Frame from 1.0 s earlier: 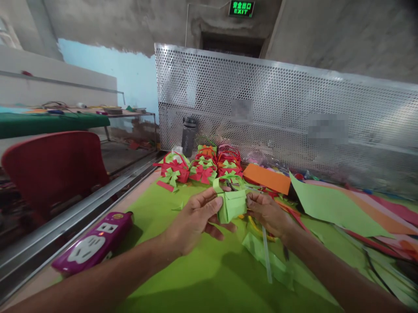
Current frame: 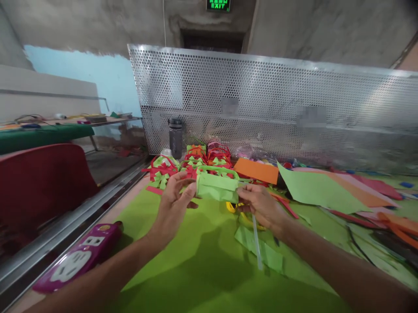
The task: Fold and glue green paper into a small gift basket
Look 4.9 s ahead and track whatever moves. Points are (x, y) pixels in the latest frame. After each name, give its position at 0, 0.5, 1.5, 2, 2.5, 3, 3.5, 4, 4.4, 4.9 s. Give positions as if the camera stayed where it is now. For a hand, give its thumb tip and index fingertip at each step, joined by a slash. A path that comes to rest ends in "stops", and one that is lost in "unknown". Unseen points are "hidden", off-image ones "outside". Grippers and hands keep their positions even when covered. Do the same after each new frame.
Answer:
left hand: (197, 186)/(194, 177) (198, 189)/(196, 188) (199, 190)/(198, 190) (199, 192)/(196, 192) (199, 191)/(194, 195) (201, 193)/(196, 194) (202, 196)/(198, 197) (199, 195)/(196, 200) (200, 194)/(196, 200) (203, 194)/(198, 191)
right hand: (235, 190)/(238, 194) (240, 185)/(243, 192) (242, 184)/(244, 190) (241, 186)/(244, 192) (237, 190)/(239, 194) (238, 190)/(241, 197) (239, 189)/(242, 195) (240, 190)/(244, 197) (239, 190)/(242, 196) (240, 185)/(242, 193)

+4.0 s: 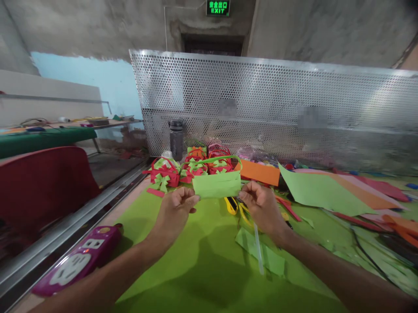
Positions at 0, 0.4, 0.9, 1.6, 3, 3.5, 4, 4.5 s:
small green paper basket: (217, 184) (217, 183) (219, 182) (216, 183) (219, 198) (219, 191) (219, 198) (215, 204)
left hand: (199, 197)/(196, 202) (200, 195)/(195, 202) (203, 196)/(198, 193) (201, 192)/(193, 196) (191, 195)/(187, 207) (199, 197)/(193, 196) (205, 200)/(197, 195) (207, 206)/(201, 201)
right hand: (240, 192)/(244, 199) (239, 192)/(242, 198) (240, 186)/(243, 195) (237, 191)/(240, 195) (251, 192)/(247, 195) (236, 196)/(237, 181) (230, 195)/(230, 191) (234, 188)/(236, 194)

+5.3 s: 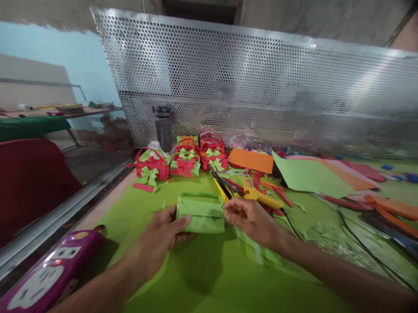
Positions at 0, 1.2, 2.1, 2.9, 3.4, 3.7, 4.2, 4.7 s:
small green paper basket: (201, 215) (191, 193) stops
large green paper sheet with orange sheet beneath: (308, 175) (308, 175) (308, 175) (308, 175) (308, 175) (308, 175) (301, 174) (301, 153)
left hand: (196, 214)/(198, 205) (206, 234)/(205, 217) (207, 258)/(211, 229) (208, 258)/(215, 230) (209, 254)/(219, 226) (214, 255)/(218, 227) (221, 265)/(220, 228) (217, 249)/(217, 222)
right hand: (225, 216)/(223, 213) (222, 242)/(212, 227) (228, 251)/(215, 243) (228, 251)/(218, 244) (256, 179)/(254, 172) (271, 177)/(274, 176) (273, 171)/(271, 166) (303, 154)/(300, 135)

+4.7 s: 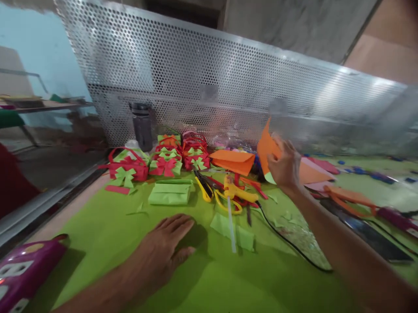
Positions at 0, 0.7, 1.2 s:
large green paper sheet with orange sheet beneath: (269, 152) (248, 184) (221, 185)
left hand: (193, 247)/(196, 221) (202, 209)/(202, 210) unknown
right hand: (272, 153)/(270, 136) (227, 194)/(218, 192) (214, 215)/(208, 208)

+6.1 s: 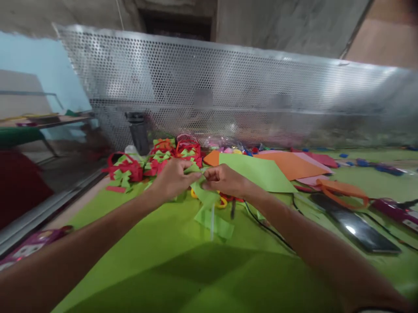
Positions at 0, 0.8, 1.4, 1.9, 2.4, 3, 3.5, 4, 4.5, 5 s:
green paper strip: (204, 191) (185, 224) (159, 234) (162, 231) (173, 238) (178, 234) (179, 235) stops
green paper offcut: (214, 224) (228, 231) (208, 215) stops
left hand: (200, 176)/(193, 179) (160, 222)/(161, 220) (144, 219)/(150, 214) (151, 225)/(154, 213) (145, 243)/(149, 255) (151, 239)/(148, 256) (153, 236)/(149, 251) (151, 234)/(150, 246) (156, 230)/(149, 245) (154, 230)/(149, 245)
right hand: (201, 187)/(204, 188) (212, 214)/(209, 214) (176, 256)/(179, 235) (186, 235)/(185, 244) (190, 241)/(195, 247) (202, 227)/(210, 237) (208, 227)/(211, 234) (209, 227)/(211, 234) (207, 227)/(214, 232) (210, 225)/(216, 230)

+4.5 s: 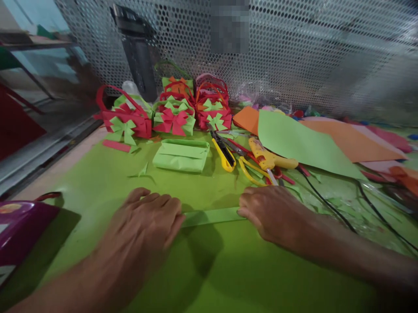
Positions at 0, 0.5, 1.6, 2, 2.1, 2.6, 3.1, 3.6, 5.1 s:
green paper strip: (210, 217) (214, 216) (211, 216) (211, 216) (211, 215) (217, 214) (212, 214) (196, 220) (207, 214)
left hand: (180, 211)/(171, 227) (178, 212)/(171, 228) (173, 211)/(175, 218) (183, 219)/(213, 209) (182, 220)/(212, 215) (186, 224)/(207, 220) (178, 224)/(191, 222) (184, 226)/(190, 230) (182, 226)/(195, 224)
right hand: (243, 210)/(253, 217) (249, 208)/(258, 217) (247, 208)/(254, 214) (242, 228)/(224, 218) (239, 229)/(222, 215) (259, 227)/(243, 218) (273, 212)/(266, 218) (200, 226)/(213, 224) (224, 211)/(221, 204)

